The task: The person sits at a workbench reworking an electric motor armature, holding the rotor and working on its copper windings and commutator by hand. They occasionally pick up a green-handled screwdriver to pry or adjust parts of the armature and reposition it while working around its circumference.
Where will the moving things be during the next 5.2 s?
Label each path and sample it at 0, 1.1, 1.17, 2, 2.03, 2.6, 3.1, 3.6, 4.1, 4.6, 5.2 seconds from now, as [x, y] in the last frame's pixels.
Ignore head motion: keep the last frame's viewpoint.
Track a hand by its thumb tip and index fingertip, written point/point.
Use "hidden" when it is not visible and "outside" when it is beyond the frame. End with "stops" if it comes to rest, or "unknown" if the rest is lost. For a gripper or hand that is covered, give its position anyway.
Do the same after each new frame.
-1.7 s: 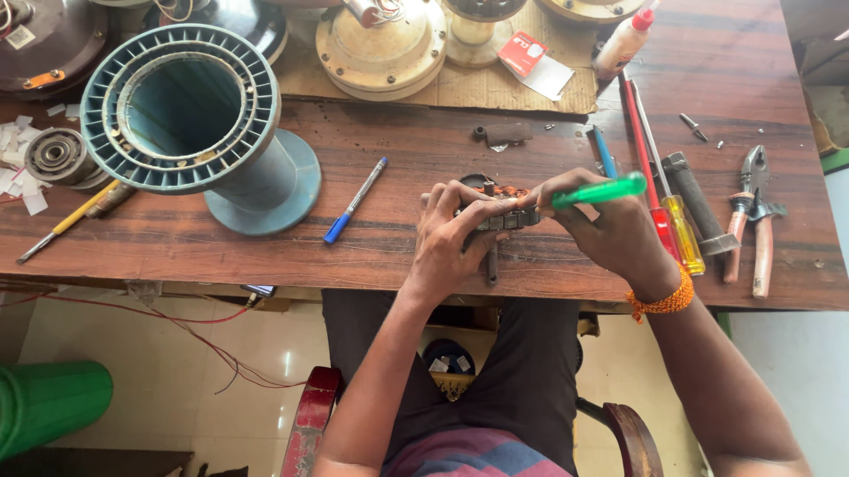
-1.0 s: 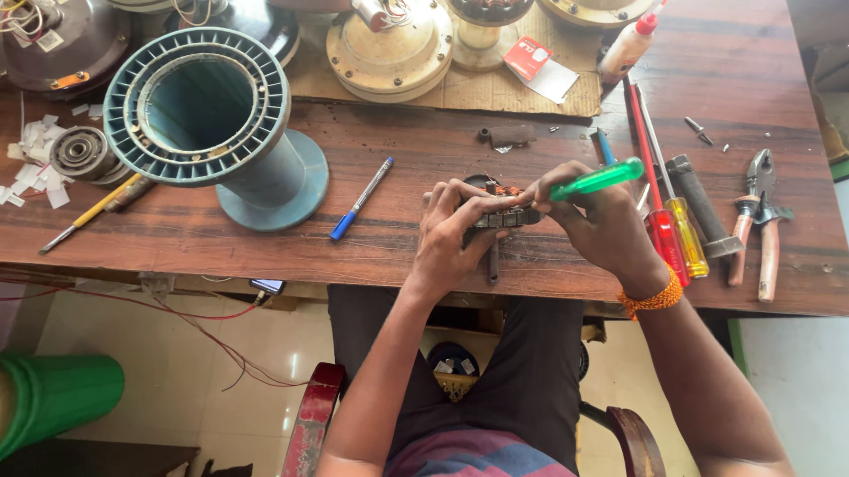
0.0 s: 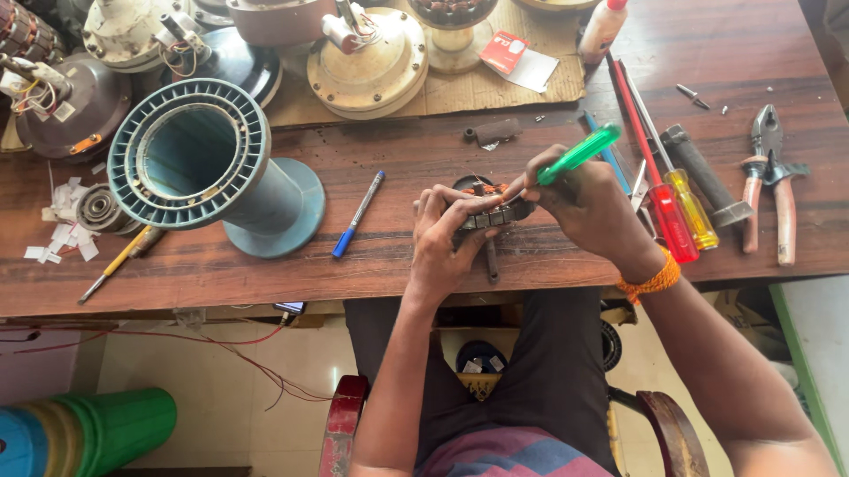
green-handled screwdriver: [566, 163] [535, 190] [532, 188] [571, 178] [570, 177] [574, 182] [575, 238] [573, 246] [577, 249] stops
right hand: [529, 192]/[529, 181] [511, 200]/[503, 193] [515, 202]/[507, 193] [534, 200]/[531, 189] [533, 199]/[531, 188] [532, 205]/[531, 199] [529, 237]/[531, 228] [523, 232]/[526, 230] [540, 235]/[539, 233] [535, 240]/[536, 237] [553, 246]/[537, 230]

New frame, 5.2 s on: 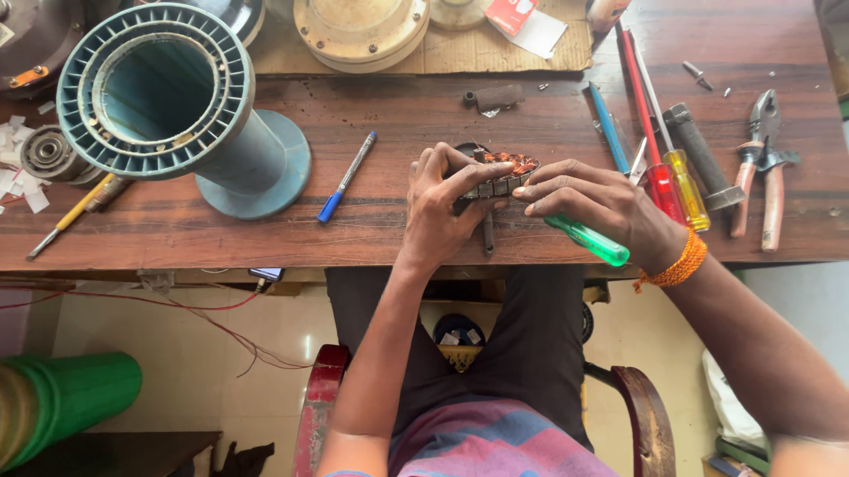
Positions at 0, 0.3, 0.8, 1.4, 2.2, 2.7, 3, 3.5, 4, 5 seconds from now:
green-handled screwdriver: [577, 233] [578, 236] [561, 250] [572, 176] [533, 165] stops
left hand: [504, 205]/[508, 164] [505, 205]/[508, 166] [499, 204]/[505, 167] [514, 234]/[498, 162] [514, 222]/[507, 182] [506, 217]/[498, 184] [504, 211]/[496, 181] [505, 203]/[491, 165] [500, 204]/[491, 179] [502, 215]/[490, 172]
right hand: [551, 226]/[537, 209] [537, 221]/[531, 213] [529, 228]/[521, 219] [560, 206]/[568, 192] [564, 193]/[570, 188] [565, 189]/[570, 185] [565, 190]/[570, 187] [566, 186]/[570, 184] stops

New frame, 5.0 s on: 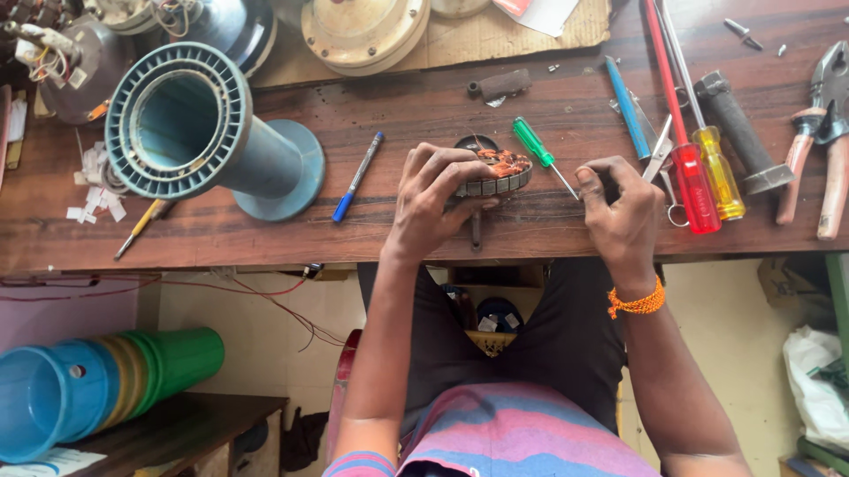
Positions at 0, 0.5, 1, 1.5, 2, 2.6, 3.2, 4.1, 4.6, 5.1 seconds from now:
marker pen with blue end: [361, 172] [361, 172] [361, 172] [436, 266] [819, 375] [656, 328] [574, 199] [562, 190] [592, 197] [476, 274]
blue marker cap: [342, 208] [342, 208] [342, 208] [400, 296] [361, 320] [420, 207] [421, 179] [414, 177] [391, 215] [401, 267]
left hand: [502, 207]/[485, 165] [457, 236]/[437, 224] [344, 249]/[340, 259] [405, 303]/[398, 293] [366, 334]/[376, 304] [477, 227]/[464, 193] [487, 202]/[482, 174] [488, 200]/[481, 175] [418, 223]/[428, 181] [418, 224]/[433, 230]
right hand: [580, 168]/[587, 170] [559, 198]/[566, 199] [549, 217]/[554, 214] [461, 325]/[444, 279] outside/[794, 331] [620, 318]/[621, 290] [505, 194]/[513, 179] [500, 193]/[502, 179] [534, 189]/[554, 171] [463, 262]/[460, 248]

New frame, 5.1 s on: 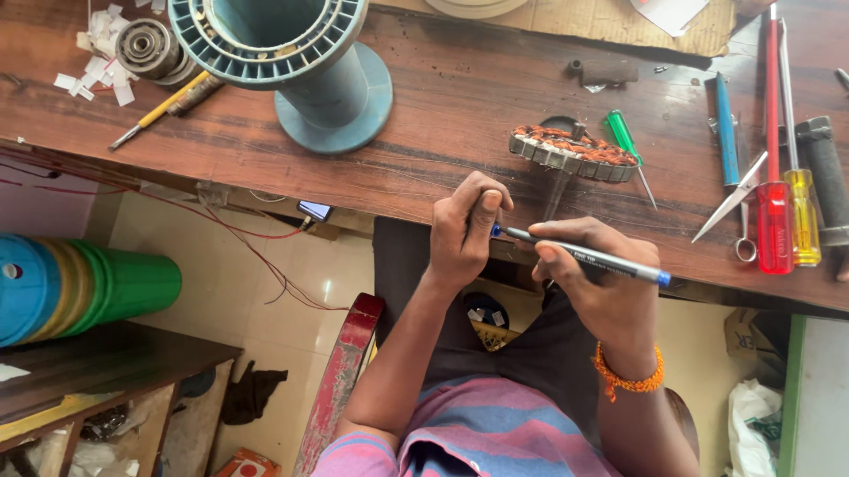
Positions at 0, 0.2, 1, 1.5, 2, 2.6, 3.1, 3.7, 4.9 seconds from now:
marker pen with blue end: [586, 256] [578, 264] [447, 148] [461, 117] stops
blue marker cap: [496, 231] [507, 241] [475, 193] [453, 160] stops
left hand: [498, 190]/[505, 202] [505, 197]/[510, 205] [432, 200]/[445, 188] [423, 120]/[395, 88] [515, 199]/[545, 186] [558, 201]/[572, 190] [561, 187]/[564, 180] [575, 186]/[573, 181] [548, 188]/[535, 193]
right hand: [542, 243]/[539, 228] [529, 254]/[530, 239] [530, 262]/[531, 248] [607, 249]/[596, 250] [569, 210]/[587, 192] [593, 213]/[596, 208] [594, 133]/[593, 126] [644, 126]/[646, 119] [594, 169]/[608, 169]

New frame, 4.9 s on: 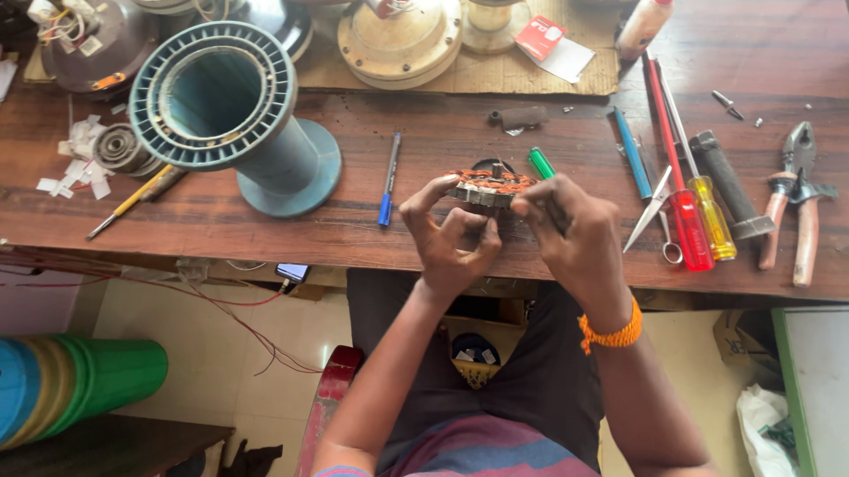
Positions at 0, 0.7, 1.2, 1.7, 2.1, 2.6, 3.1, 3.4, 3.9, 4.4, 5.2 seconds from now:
left hand: [488, 223]/[477, 229] [516, 214]/[510, 187] [516, 231]/[524, 226] [497, 218]/[485, 222] [507, 216]/[502, 221] [518, 225]/[527, 210] [504, 217]/[497, 220] [503, 217]/[491, 218] [524, 212]/[527, 190] [519, 227]/[528, 220] [503, 215]/[498, 221]
right hand: [519, 201]/[531, 199] [569, 189]/[569, 185] [519, 248]/[523, 244] [521, 190]/[529, 188] [548, 168]/[549, 162] [530, 238]/[528, 231] [534, 222]/[540, 217] [518, 178]/[522, 171] [555, 206]/[558, 201] [521, 240]/[524, 240] [524, 174]/[526, 168]

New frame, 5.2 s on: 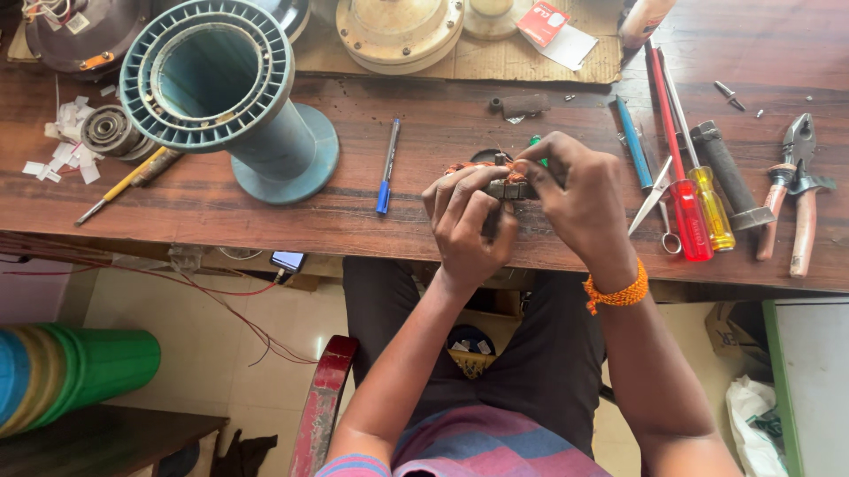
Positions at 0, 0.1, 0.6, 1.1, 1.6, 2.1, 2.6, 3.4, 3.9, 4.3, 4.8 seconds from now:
left hand: [503, 203]/[497, 209] [504, 200]/[496, 203] [525, 205]/[524, 180] [509, 206]/[500, 208] [505, 204]/[497, 212] [514, 202]/[522, 177] [523, 215]/[530, 214] [517, 199]/[507, 206] [522, 198]/[519, 184] [518, 210]/[521, 208] [510, 206]/[495, 212]
right hand: [525, 161]/[527, 156] [539, 162]/[542, 160] [537, 214]/[536, 211] [530, 222]/[535, 214] [513, 166]/[517, 159] [546, 200]/[553, 198] [529, 230]/[532, 228] [523, 158]/[523, 156] [535, 208]/[543, 206] [528, 230]/[534, 230] [516, 167]/[521, 159]

